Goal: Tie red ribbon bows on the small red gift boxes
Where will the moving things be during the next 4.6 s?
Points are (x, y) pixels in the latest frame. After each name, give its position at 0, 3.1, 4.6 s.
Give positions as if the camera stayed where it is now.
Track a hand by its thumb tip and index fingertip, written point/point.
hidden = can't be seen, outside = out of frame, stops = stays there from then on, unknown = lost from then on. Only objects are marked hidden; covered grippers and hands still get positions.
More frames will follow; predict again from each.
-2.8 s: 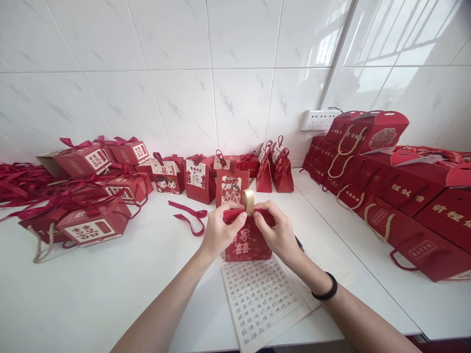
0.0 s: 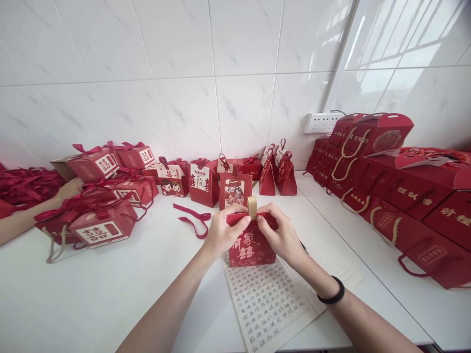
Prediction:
red gift bag with gold loop handle: (252, 243) hidden outside

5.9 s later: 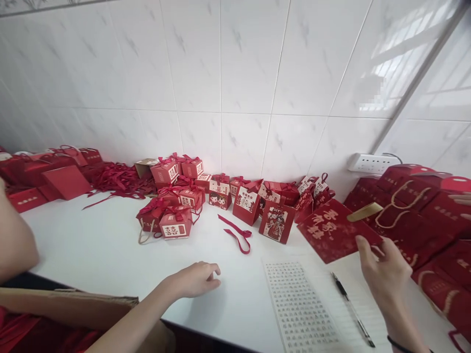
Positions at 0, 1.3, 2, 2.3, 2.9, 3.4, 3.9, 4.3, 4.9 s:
red gift bag with gold loop handle: (336, 230) (324, 228) stops
hexagonal red gift box with ribbon bow: (176, 223) (176, 223) (176, 223) (176, 223) (176, 223) (221, 211) (281, 254) (270, 247) (275, 249)
left hand: (217, 279)/(220, 277) (216, 285)/(219, 280) (214, 284)/(217, 277) (210, 281)/(213, 273) (189, 222)/(159, 219) (225, 221)/(203, 197) (266, 252)/(283, 230) (264, 230)/(266, 222) (275, 241)/(271, 225)
right hand: (356, 236)/(367, 251) (337, 224)/(345, 216) (278, 212)/(279, 205) (277, 214)/(278, 209) (280, 260)/(277, 260) (286, 257)/(280, 256) (296, 274)/(293, 235) (279, 258)/(286, 242) (281, 259)/(288, 235)

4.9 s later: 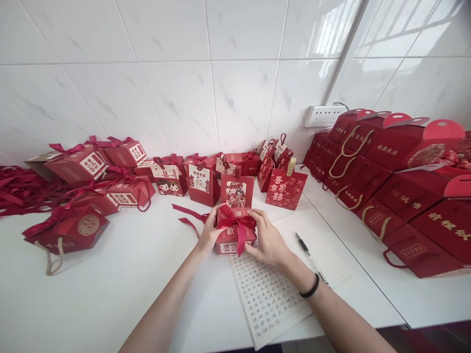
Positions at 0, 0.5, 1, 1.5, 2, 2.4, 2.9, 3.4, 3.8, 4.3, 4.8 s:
hexagonal red gift box with ribbon bow: (235, 230) (235, 235) (239, 241) (238, 235) (240, 230) stops
left hand: (231, 222)/(227, 205) (224, 220)/(230, 206) (233, 224)/(232, 209) (231, 224)/(225, 217) (232, 218)/(224, 214) (226, 218)/(225, 226) (225, 222)/(223, 231) (224, 220)/(222, 227) (225, 223)/(221, 231) (228, 225)/(222, 228) (226, 224)/(221, 226)
right hand: (241, 240)/(246, 212) (245, 249)/(248, 218) (252, 236)/(256, 230) (251, 226)/(259, 229) (255, 229)/(261, 231) (254, 229)/(262, 232) (258, 224)/(264, 228) stops

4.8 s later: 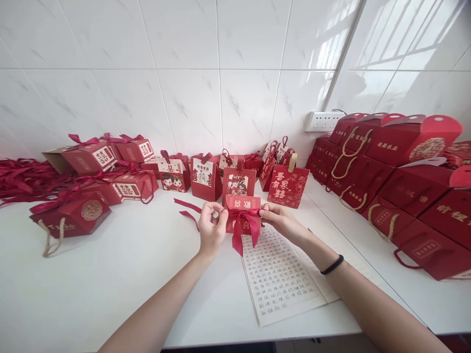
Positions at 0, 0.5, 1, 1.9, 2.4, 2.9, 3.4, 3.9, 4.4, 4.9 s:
left hand: (227, 210)/(221, 212) (223, 208)/(221, 199) (236, 210)/(231, 196) (239, 204)/(230, 194) (244, 213)/(231, 198) (245, 215)/(231, 201) (244, 213)/(230, 200) (245, 213)/(231, 199) (244, 212)/(231, 199) (240, 210)/(225, 203)
right hand: (258, 211)/(266, 219) (258, 211)/(268, 218) (264, 202)/(268, 207) (229, 253)/(242, 243) (237, 245)/(237, 252) (237, 256)/(239, 265) (236, 280)/(234, 272) (257, 243)/(269, 253) (269, 256)/(284, 262) (253, 210)/(261, 220)

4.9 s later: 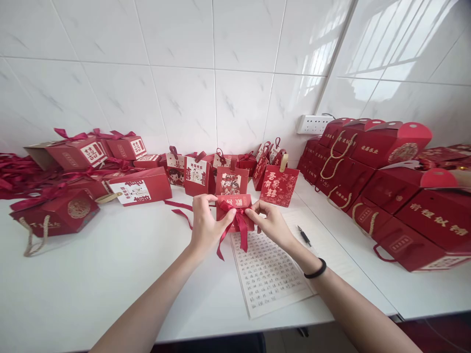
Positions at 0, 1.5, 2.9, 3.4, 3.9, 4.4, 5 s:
hexagonal red gift box with ribbon bow: (235, 214) (235, 213) (242, 205) (239, 209) stops
left hand: (232, 208)/(217, 201) (218, 204)/(215, 213) (223, 207)/(222, 197) (244, 231)/(245, 236) (240, 233)/(249, 242) stops
right hand: (245, 208)/(252, 218) (251, 209)/(258, 215) (248, 221)/(263, 181) (238, 230)/(265, 183) (236, 237)/(268, 184) stops

